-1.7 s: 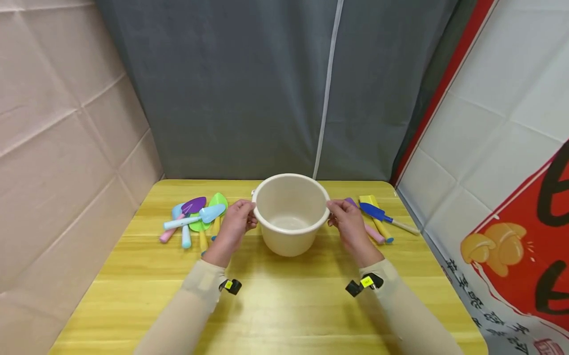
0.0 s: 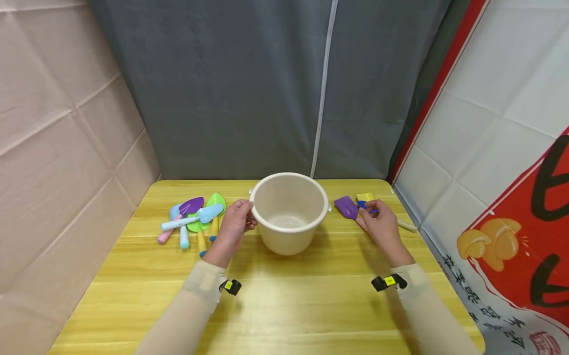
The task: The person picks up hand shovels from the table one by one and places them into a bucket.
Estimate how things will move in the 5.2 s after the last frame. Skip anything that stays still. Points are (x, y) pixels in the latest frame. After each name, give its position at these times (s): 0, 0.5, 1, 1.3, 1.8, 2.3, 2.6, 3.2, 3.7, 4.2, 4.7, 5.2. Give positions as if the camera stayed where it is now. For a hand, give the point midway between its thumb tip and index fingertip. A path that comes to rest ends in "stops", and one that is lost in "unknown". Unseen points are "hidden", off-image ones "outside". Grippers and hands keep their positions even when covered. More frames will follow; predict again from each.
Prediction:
purple square shovel with pink handle: (356, 216) (356, 216) (357, 219) (357, 219) (360, 218) (361, 217) (360, 216) (362, 205) (363, 194) (361, 183) (352, 184) (335, 188)
right hand: (365, 209) (369, 220) (371, 228) (372, 233) (372, 224) (376, 219) (376, 218) (380, 206) (384, 194) (382, 185) (372, 184) (355, 185)

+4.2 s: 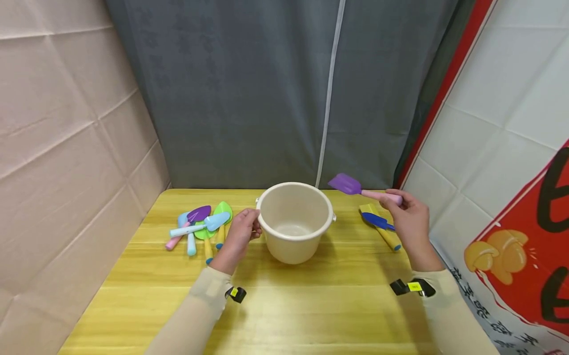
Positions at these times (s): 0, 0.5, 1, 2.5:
purple square shovel with pink handle: (364, 191) (354, 192) (337, 195) (295, 218)
right hand: (386, 194) (376, 193) (359, 194) (301, 212)

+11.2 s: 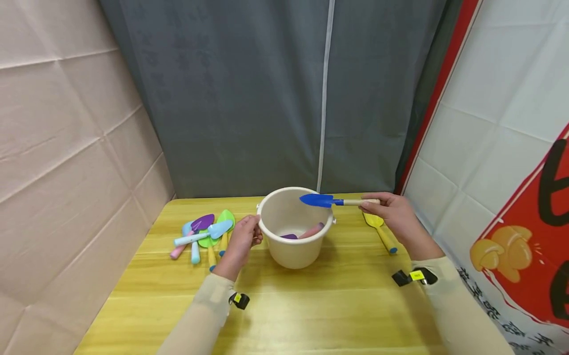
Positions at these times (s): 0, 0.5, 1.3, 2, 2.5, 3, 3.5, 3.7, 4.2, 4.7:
blue trowel with wooden handle: (339, 201) (322, 207) (307, 213) (297, 226) (297, 230) stops
right hand: (364, 201) (343, 203) (323, 208) (305, 218) (302, 223) (304, 223) (308, 225) (309, 225) (306, 230) (305, 218)

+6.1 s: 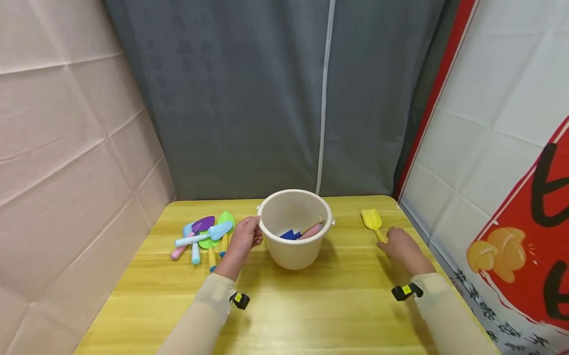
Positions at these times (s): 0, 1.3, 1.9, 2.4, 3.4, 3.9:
yellow toy shovel: (377, 231) (377, 232) (375, 230) (375, 229) (369, 207) (362, 199)
right hand: (385, 245) (388, 251) (392, 241) (394, 235) (392, 213) (388, 203)

